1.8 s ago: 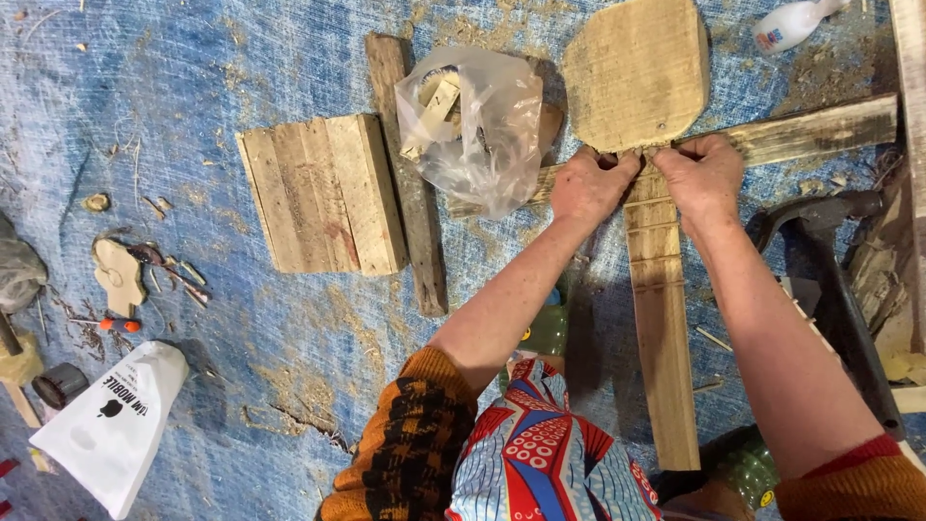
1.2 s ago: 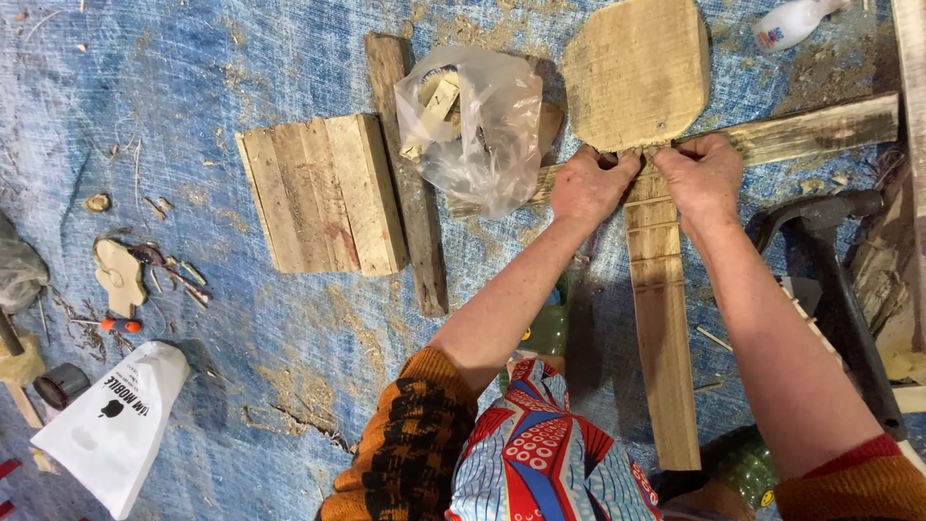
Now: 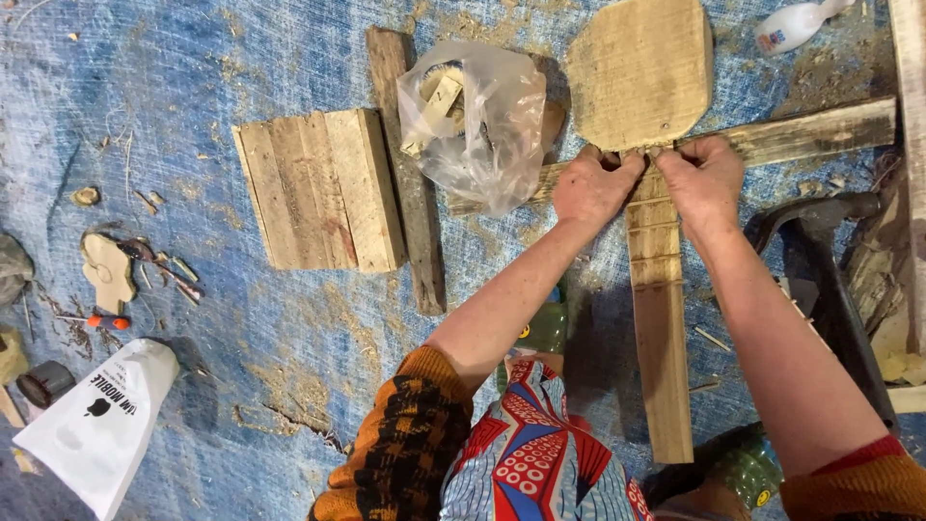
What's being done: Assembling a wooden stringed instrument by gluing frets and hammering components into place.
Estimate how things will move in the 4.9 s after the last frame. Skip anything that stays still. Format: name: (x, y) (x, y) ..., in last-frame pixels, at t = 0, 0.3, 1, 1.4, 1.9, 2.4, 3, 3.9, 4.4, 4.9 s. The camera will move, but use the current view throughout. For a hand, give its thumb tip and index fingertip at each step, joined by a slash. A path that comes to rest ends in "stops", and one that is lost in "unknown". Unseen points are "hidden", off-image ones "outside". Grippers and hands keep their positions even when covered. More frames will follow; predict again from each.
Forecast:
thin wooden fret stick: (716, 337) (716, 337) (716, 337) (716, 337) (716, 337) (716, 337) (716, 337) (671, 363) (657, 340) (647, 329)
left hand: (637, 159)/(616, 171) (639, 159)/(618, 172) (633, 173)/(617, 173) (595, 259)/(592, 266) (603, 299)/(597, 295) (603, 304)/(600, 292) (540, 320)/(539, 311) (583, 363)/(583, 354) (612, 337)/(607, 331) (625, 329)/(612, 314)
right hand: (665, 159)/(674, 156) (665, 158)/(676, 156) (702, 249)/(700, 238) (625, 315)/(692, 278) (623, 313)/(677, 275) (618, 319)/(680, 289) (705, 357)/(712, 337) (686, 366)/(678, 358) (673, 332)/(663, 323) (660, 320)/(654, 312)

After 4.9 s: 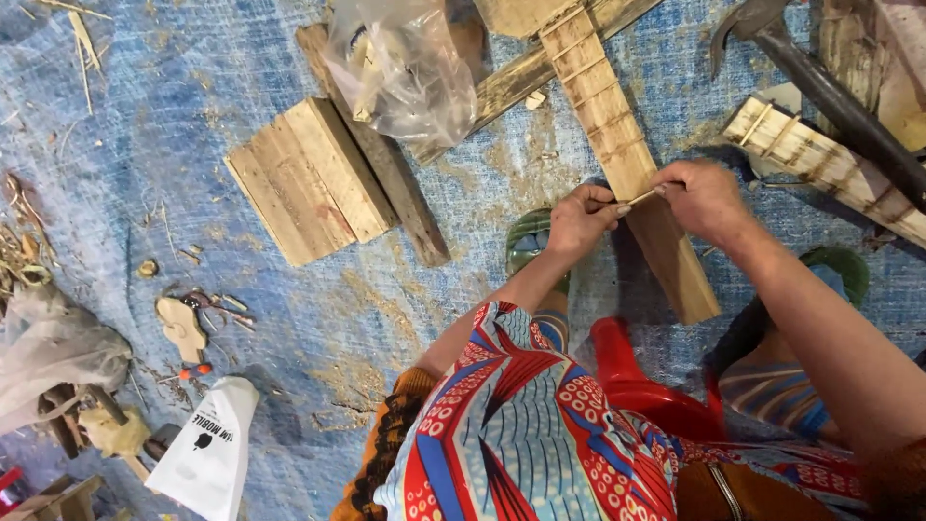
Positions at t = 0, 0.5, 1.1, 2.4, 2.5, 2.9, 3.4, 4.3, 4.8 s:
thin wooden fret stick: (641, 198) (640, 198) (638, 200) (640, 198) (641, 199) (642, 197) (643, 196) (646, 189) (565, 188)
left hand: (624, 210)/(610, 202) (625, 209)/(612, 204) (622, 208)/(610, 204) (627, 205)/(611, 204) (625, 206)/(610, 204) (624, 206)/(610, 204) (625, 206)/(611, 203) (623, 206)/(615, 216) (557, 219)/(559, 218)
right hand: (657, 186)/(648, 181) (661, 191)/(654, 182) (662, 192)/(666, 183) (656, 194)/(666, 184) (656, 194)/(667, 184) (656, 193)/(665, 184) (657, 194)/(666, 183) (683, 129)/(694, 113) outside

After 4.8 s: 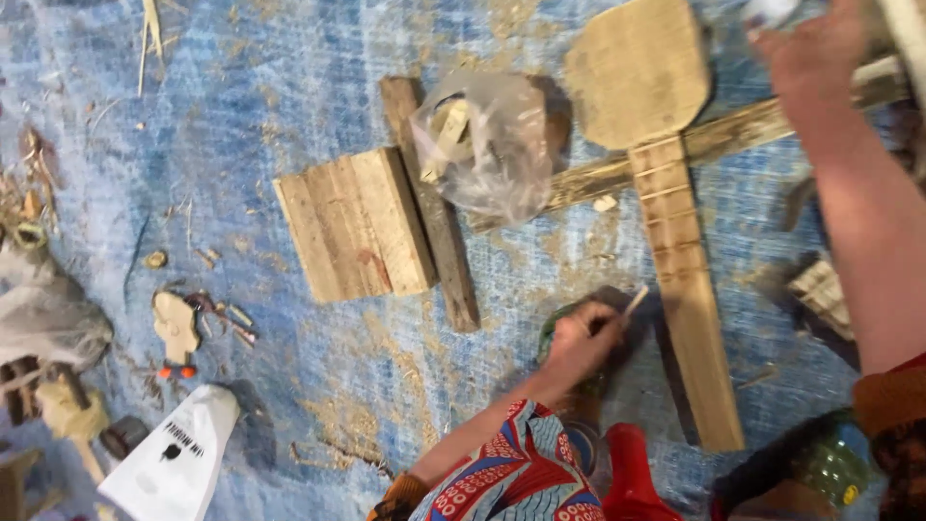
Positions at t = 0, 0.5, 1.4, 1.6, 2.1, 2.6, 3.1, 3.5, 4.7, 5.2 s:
small white glue bottle: (774, 10) (773, 78) (682, 375) (708, 369) (762, 357) (782, 359) (744, 364) (741, 366) (733, 362) (749, 363)
thin wooden fret stick: (635, 301) (537, 273) (542, 281) stops
small clear bottle cap: hidden hidden (656, 357) (653, 353) (645, 346) stops
left hand: (618, 326)/(619, 323) (535, 295)/(533, 300) (662, 362)/(671, 351) (648, 349)/(656, 338) (646, 354)/(651, 338) stops
right hand: (756, 37)/outside (760, 93)/(757, 80) (675, 393)/(685, 364) (696, 389)/(708, 357) (752, 375)/(771, 346) (768, 370)/(795, 353) (741, 384)/(750, 351) (738, 383)/(742, 352) (729, 380)/(736, 354) (743, 378)/(750, 352)

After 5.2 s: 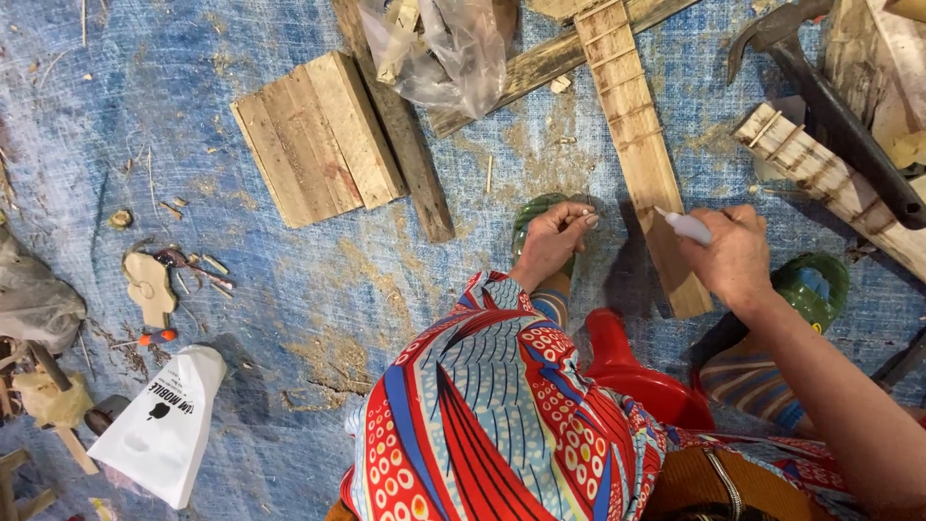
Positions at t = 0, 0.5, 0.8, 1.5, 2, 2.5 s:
right hand: (684, 242)/(689, 218) (694, 243)/(700, 215) (685, 248)/(687, 219) (703, 243)/(707, 213) (701, 240)/(711, 213) (696, 241)/(697, 219)

